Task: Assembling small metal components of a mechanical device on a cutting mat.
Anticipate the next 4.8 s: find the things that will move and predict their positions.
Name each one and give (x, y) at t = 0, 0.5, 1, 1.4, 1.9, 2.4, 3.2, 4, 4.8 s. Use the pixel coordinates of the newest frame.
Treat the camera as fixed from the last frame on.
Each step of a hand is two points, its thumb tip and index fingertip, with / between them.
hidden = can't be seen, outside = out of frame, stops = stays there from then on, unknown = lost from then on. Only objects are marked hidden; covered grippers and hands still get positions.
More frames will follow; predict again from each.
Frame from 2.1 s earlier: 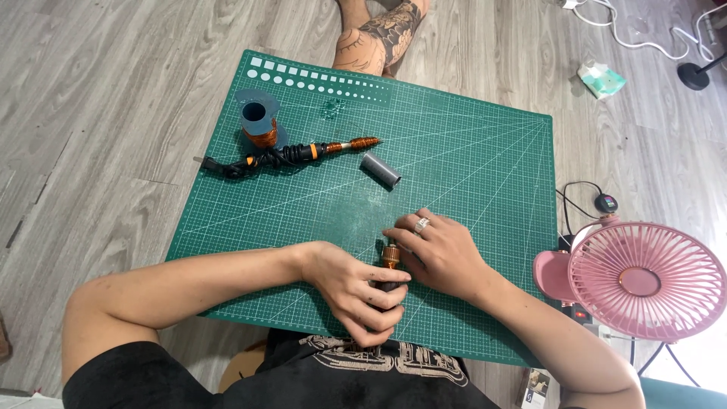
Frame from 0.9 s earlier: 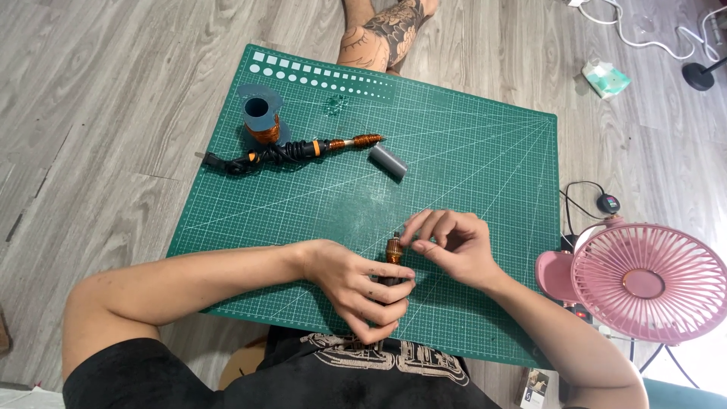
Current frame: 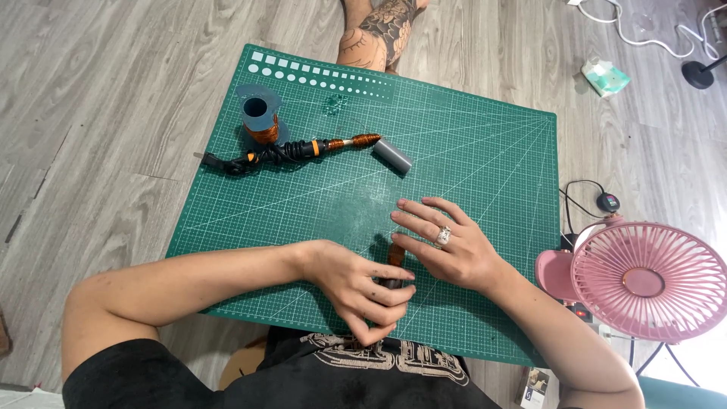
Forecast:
copper-wound motor armature: (393, 270) (390, 259) (393, 271) (394, 278) (396, 277) (398, 273) (397, 272) (396, 270) (394, 295)
left hand: (395, 306)/(389, 321) (401, 298)/(398, 309) (395, 300)/(386, 319) (390, 303)/(382, 324) (392, 311)/(388, 323) (395, 309)/(392, 321) (394, 305)/(392, 318) (396, 297)/(407, 308) (386, 309)/(379, 339)
right hand: (408, 247)/(395, 235) (416, 223)/(414, 216) (420, 212)/(419, 209) (426, 216)/(415, 216) (417, 226)/(412, 225) (422, 223)/(412, 223) (433, 220)/(415, 225) (418, 233)/(423, 233) (420, 226)/(424, 222)

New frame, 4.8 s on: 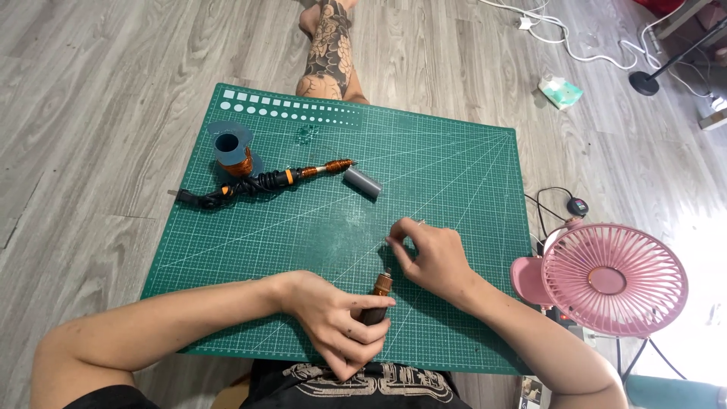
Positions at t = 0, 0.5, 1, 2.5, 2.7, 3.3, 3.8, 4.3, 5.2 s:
copper-wound motor armature: (374, 309) (370, 270) (370, 264) (361, 239) (361, 248) (361, 250) (356, 233) (359, 259) (346, 223)
left hand: (368, 323)/(362, 353) (390, 297)/(389, 298) (382, 269)/(395, 271) (374, 244)/(391, 220) (374, 254)/(392, 233) (371, 259)/(387, 232) (369, 236)/(380, 213) (367, 261)/(381, 246) (367, 228)/(370, 202)
right hand: (395, 239)/(397, 235) (434, 205)/(441, 206) (426, 227)/(426, 191) (395, 246)/(385, 242) (391, 238)/(384, 242) (392, 235)/(394, 235) (389, 241)/(385, 244) (389, 237)/(391, 238) (395, 238)/(374, 232)

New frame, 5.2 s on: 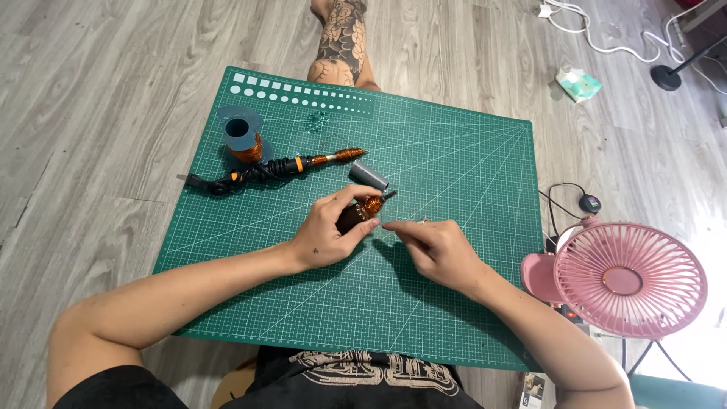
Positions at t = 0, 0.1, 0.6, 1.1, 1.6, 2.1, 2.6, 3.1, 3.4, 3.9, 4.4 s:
copper-wound motor armature: (356, 215) (357, 215) (358, 212) (369, 241) (367, 256) (365, 268) (351, 215) (361, 223) (362, 234) (367, 248) (368, 250)
left hand: (377, 221)/(380, 194) (377, 221)/(385, 197) (377, 215)/(381, 192) (385, 242)/(399, 229) (386, 266)/(392, 251) (379, 283)/(391, 261) (374, 222)/(374, 203) (382, 226)/(383, 213) (383, 237)/(384, 223) (385, 254)/(384, 240) (386, 258)/(392, 239)
right hand: (405, 231)/(384, 225) (407, 229)/(386, 225) (405, 237)/(385, 238) (408, 238)/(390, 233) (415, 221)/(399, 227) (398, 228)/(384, 228) (394, 225)/(386, 225) (405, 223)/(389, 231) (405, 223)/(386, 233) (391, 234)/(384, 244) (392, 230)/(393, 228)

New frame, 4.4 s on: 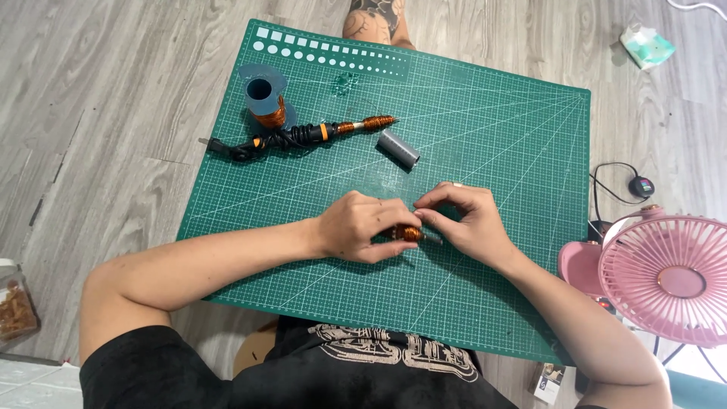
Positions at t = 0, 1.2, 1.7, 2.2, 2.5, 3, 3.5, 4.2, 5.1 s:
copper-wound motor armature: (392, 233) (368, 188) (367, 184) (363, 184) (365, 182) (364, 177) (370, 186) (369, 190) (370, 184)
left hand: (411, 242)/(418, 223) (356, 149)/(373, 160) (351, 143)/(369, 155) (350, 145)/(368, 156) (352, 142)/(368, 153) (350, 137)/(366, 151) (365, 145)/(378, 158) (361, 152)/(376, 162) (356, 145)/(372, 156)
right hand: (418, 214)/(419, 211) (392, 261)/(375, 243) (413, 233)/(410, 234) (392, 258)/(390, 251) (400, 248)/(400, 252) (406, 238)/(405, 243) (426, 222)/(425, 222) (387, 255)/(387, 256) (447, 196)/(444, 194)

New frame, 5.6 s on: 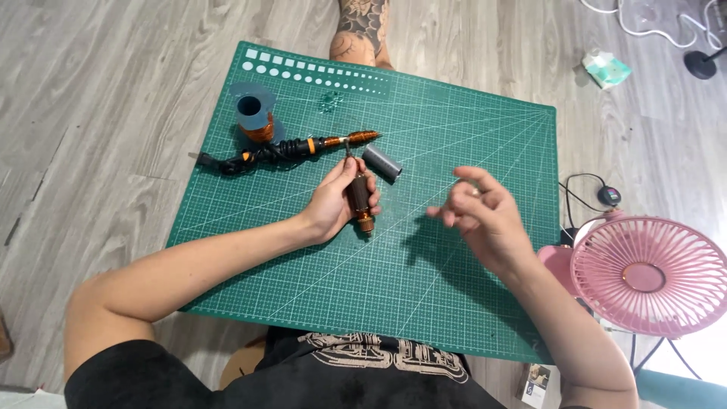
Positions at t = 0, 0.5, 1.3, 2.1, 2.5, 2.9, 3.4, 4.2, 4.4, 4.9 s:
copper-wound motor armature: (359, 197) (358, 197) (367, 195) (375, 207) (376, 202) (372, 205) (375, 207) (385, 233) (383, 234) (373, 206)
left hand: (349, 156)/(362, 167) (347, 159)/(360, 169) (379, 195)/(380, 196) (383, 215)/(392, 200) (386, 215)/(396, 196) (391, 215)/(392, 195) (397, 218)/(395, 196) (396, 242)/(398, 225) (397, 242)/(402, 220) (392, 213)/(391, 193)
right hand: (454, 195)/(458, 169) (437, 208)/(443, 178) (486, 194)/(470, 195) (499, 183)/(483, 187) (502, 180)/(489, 183) (447, 196)/(460, 170) (420, 213)/(415, 214) (415, 212)/(416, 208) (411, 212)/(411, 208) (407, 228)/(404, 226)

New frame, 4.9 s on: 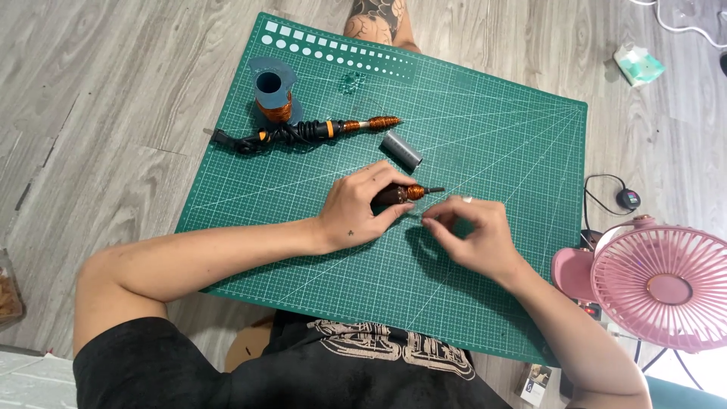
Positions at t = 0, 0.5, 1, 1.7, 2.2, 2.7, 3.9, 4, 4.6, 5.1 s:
copper-wound motor armature: (393, 195) (400, 224) (398, 205) (395, 210) (395, 232) (409, 228) (403, 243) (405, 240) (414, 242) (418, 248)
left hand: (412, 205)/(413, 183) (412, 230)/(417, 218) (414, 213)/(421, 192) (414, 214)/(410, 200) (414, 244)/(404, 231) (417, 230)/(433, 218) (417, 266)/(430, 263) (419, 265)/(427, 259) (423, 279)/(420, 276) (419, 284)/(419, 282)
right hand: (427, 221)/(424, 219) (432, 211)/(433, 211) (426, 215)/(425, 213) (426, 221)/(419, 220) (424, 231)/(415, 233) (437, 209)/(433, 207) (415, 221)/(416, 225) (418, 217)/(421, 222) (427, 206)/(424, 206) (434, 200)/(430, 200)

